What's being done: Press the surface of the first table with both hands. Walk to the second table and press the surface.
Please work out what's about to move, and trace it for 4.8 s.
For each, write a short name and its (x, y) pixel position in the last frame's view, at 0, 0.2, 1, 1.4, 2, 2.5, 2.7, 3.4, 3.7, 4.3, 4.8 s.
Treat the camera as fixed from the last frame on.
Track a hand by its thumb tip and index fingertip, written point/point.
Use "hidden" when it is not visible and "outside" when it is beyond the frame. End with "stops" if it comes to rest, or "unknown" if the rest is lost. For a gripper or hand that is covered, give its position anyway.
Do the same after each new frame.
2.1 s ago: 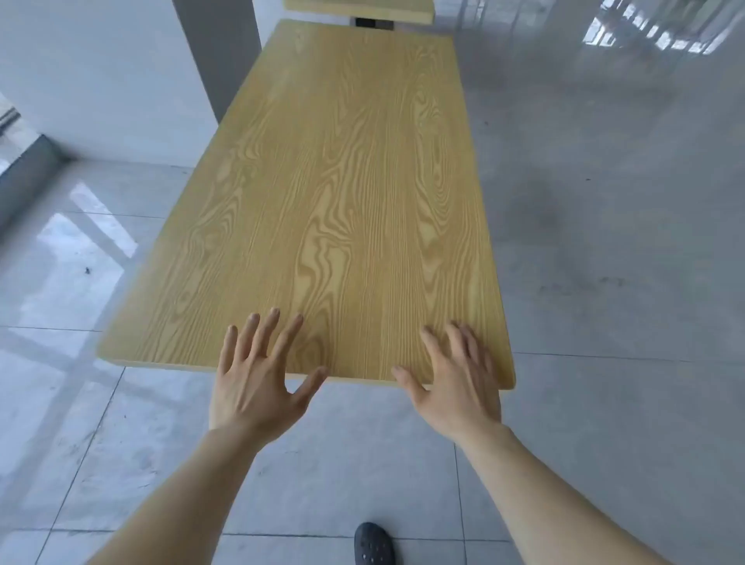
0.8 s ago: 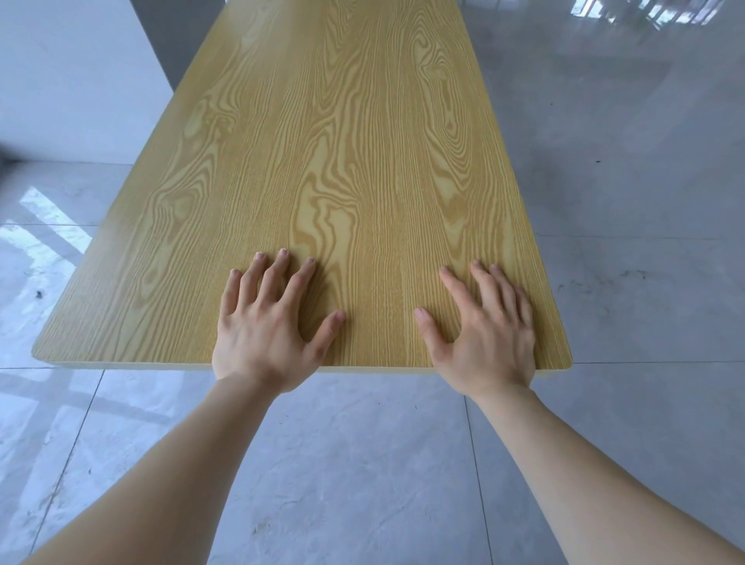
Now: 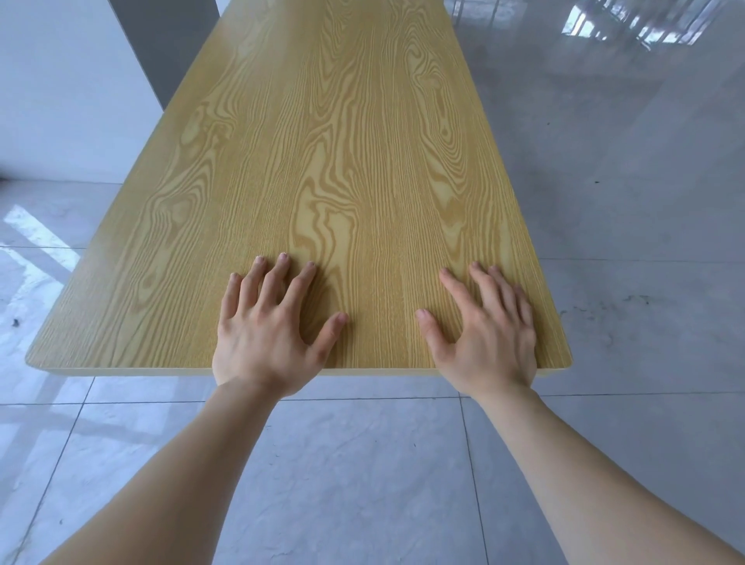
light wood-grain table: (326, 117) (340, 110) (268, 181) (268, 181) (268, 181) (268, 181) hidden hidden hidden hidden hidden
left hand: (340, 312)/(308, 265) (340, 311)/(308, 264) outside outside outside outside outside outside outside outside outside
right hand: (425, 308)/(448, 271) (426, 308)/(450, 271) outside outside outside outside outside outside outside outside outside

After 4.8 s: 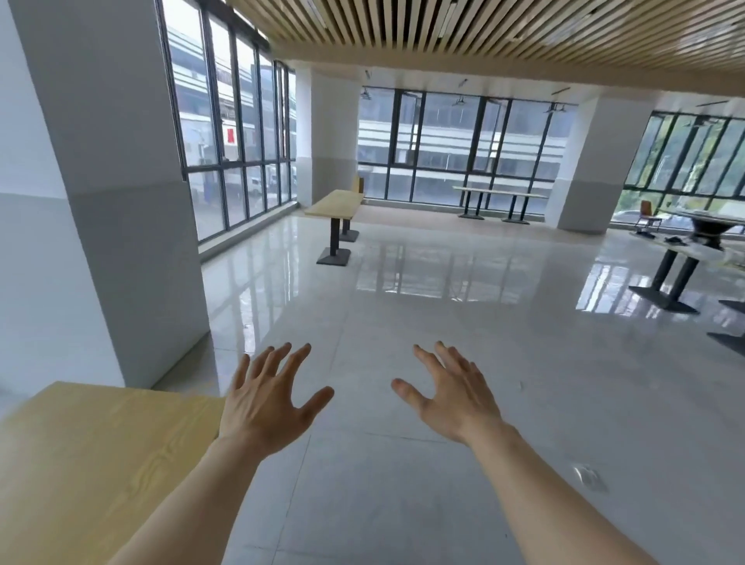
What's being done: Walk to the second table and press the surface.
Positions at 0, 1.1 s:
left hand: (329, 385)/(306, 337) (192, 238)/(165, 233)
right hand: (395, 378)/(415, 342) (217, 232)/(216, 222)

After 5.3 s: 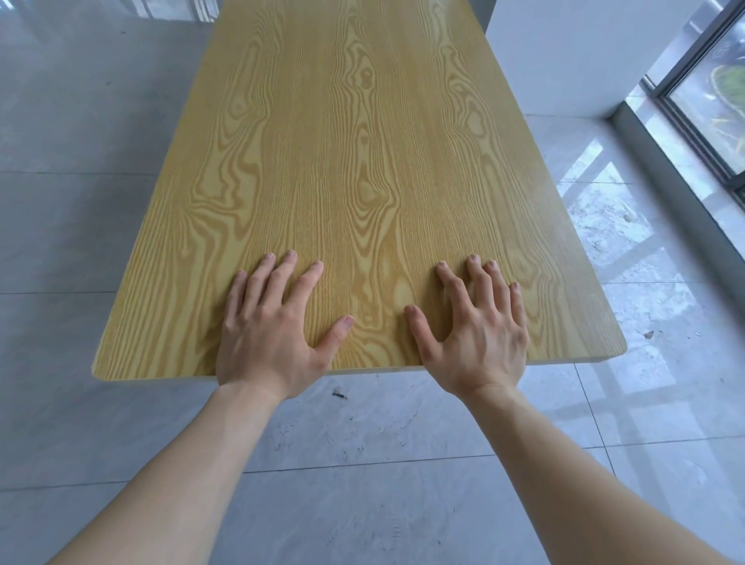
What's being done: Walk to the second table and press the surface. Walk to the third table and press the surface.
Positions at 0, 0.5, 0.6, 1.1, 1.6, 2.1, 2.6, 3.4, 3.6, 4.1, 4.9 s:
light wood-grain table: (357, 122) (361, 118) (359, 120) (377, 110) (377, 110) (377, 110) (377, 110) (377, 110) (377, 110) (388, 118) (404, 139)
left hand: (345, 314)/(315, 264) (349, 313)/(317, 261) (346, 310)/(314, 255) (17, 3)/outside unknown
right hand: (413, 306)/(445, 267) (414, 305)/(447, 265) (416, 303)/(450, 261) (207, 62)/(310, 10) outside outside outside outside outside outside/(286, 8) outside/(295, 7)

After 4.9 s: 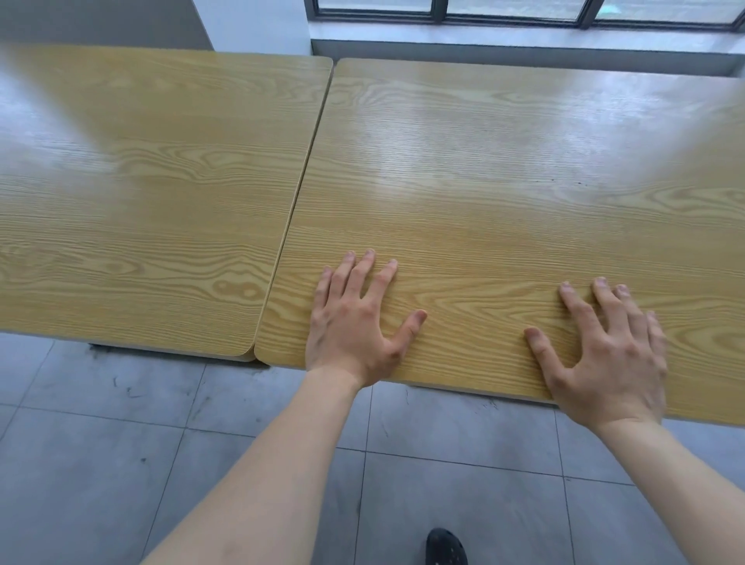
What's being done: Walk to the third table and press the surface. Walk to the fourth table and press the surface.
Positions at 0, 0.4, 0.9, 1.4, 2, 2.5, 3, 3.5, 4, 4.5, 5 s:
light wood-grain table: (570, 221) (569, 225) (609, 242) (609, 242) (609, 242) (524, 255) (506, 255) (623, 236) stops
left hand: (422, 308)/(393, 258) (421, 306)/(392, 257) (424, 277)/(391, 226) (411, 21)/outside (433, 36)/(421, 26) (420, 48)/(389, 76) (421, 45)/(388, 73) (416, 47)/(406, 61) outside outside unknown
right hand: (536, 327)/(569, 287) (536, 327)/(569, 287) (566, 288)/(583, 259) (549, 46)/(573, 56) (483, 29)/(508, 45) (470, 40)/(486, 78) (465, 45)/(486, 87) (464, 48)/(484, 67) outside outside unknown

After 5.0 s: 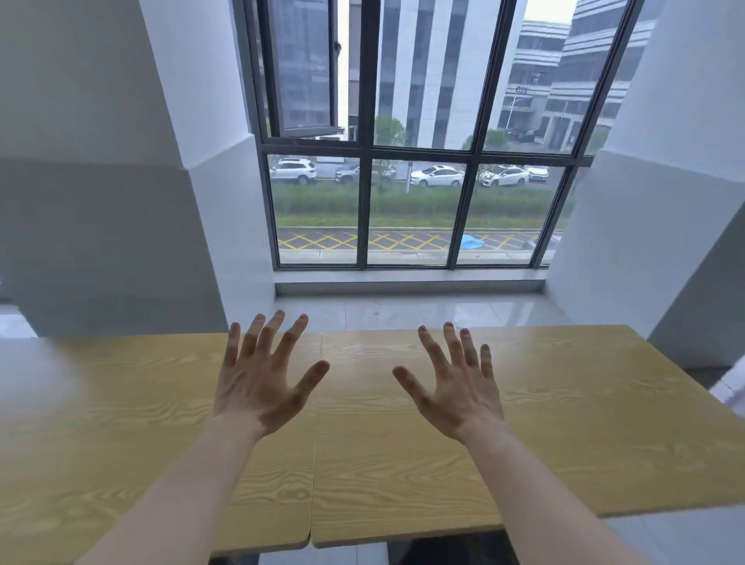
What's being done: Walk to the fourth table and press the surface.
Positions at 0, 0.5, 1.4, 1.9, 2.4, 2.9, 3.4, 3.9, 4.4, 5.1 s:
left hand: (323, 361)/(304, 314) outside unknown
right hand: (400, 367)/(425, 325) (21, 542)/(139, 420) outside outside outside outside outside outside outside outside

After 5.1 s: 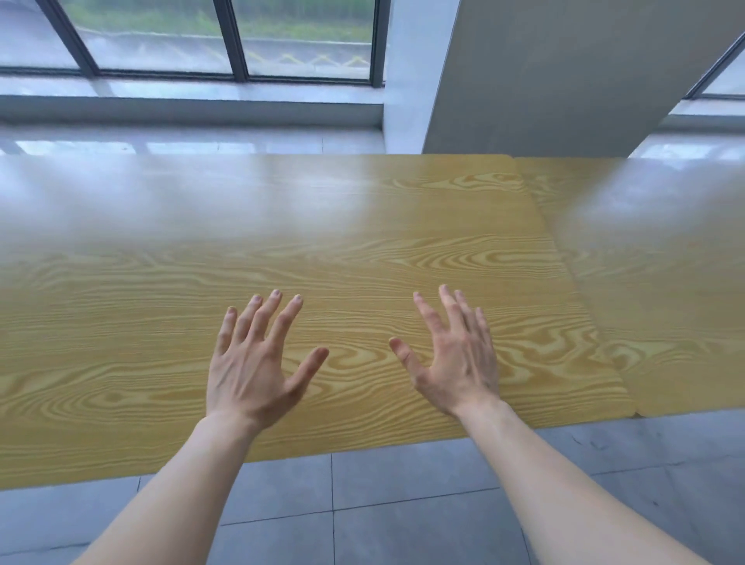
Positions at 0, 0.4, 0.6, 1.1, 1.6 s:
light wood-grain table: (215, 280) (215, 280) (215, 280) (215, 280) (341, 310)
left hand: (321, 346)/(297, 298) (332, 176)/(311, 142) (351, 131)/(332, 106) (424, 136)/(405, 125) (431, 155)/(412, 156)
right hand: (397, 335)/(419, 290) (402, 202)/(432, 165) (407, 162)/(435, 135) (435, 146)/(451, 132) (445, 155)/(454, 154)

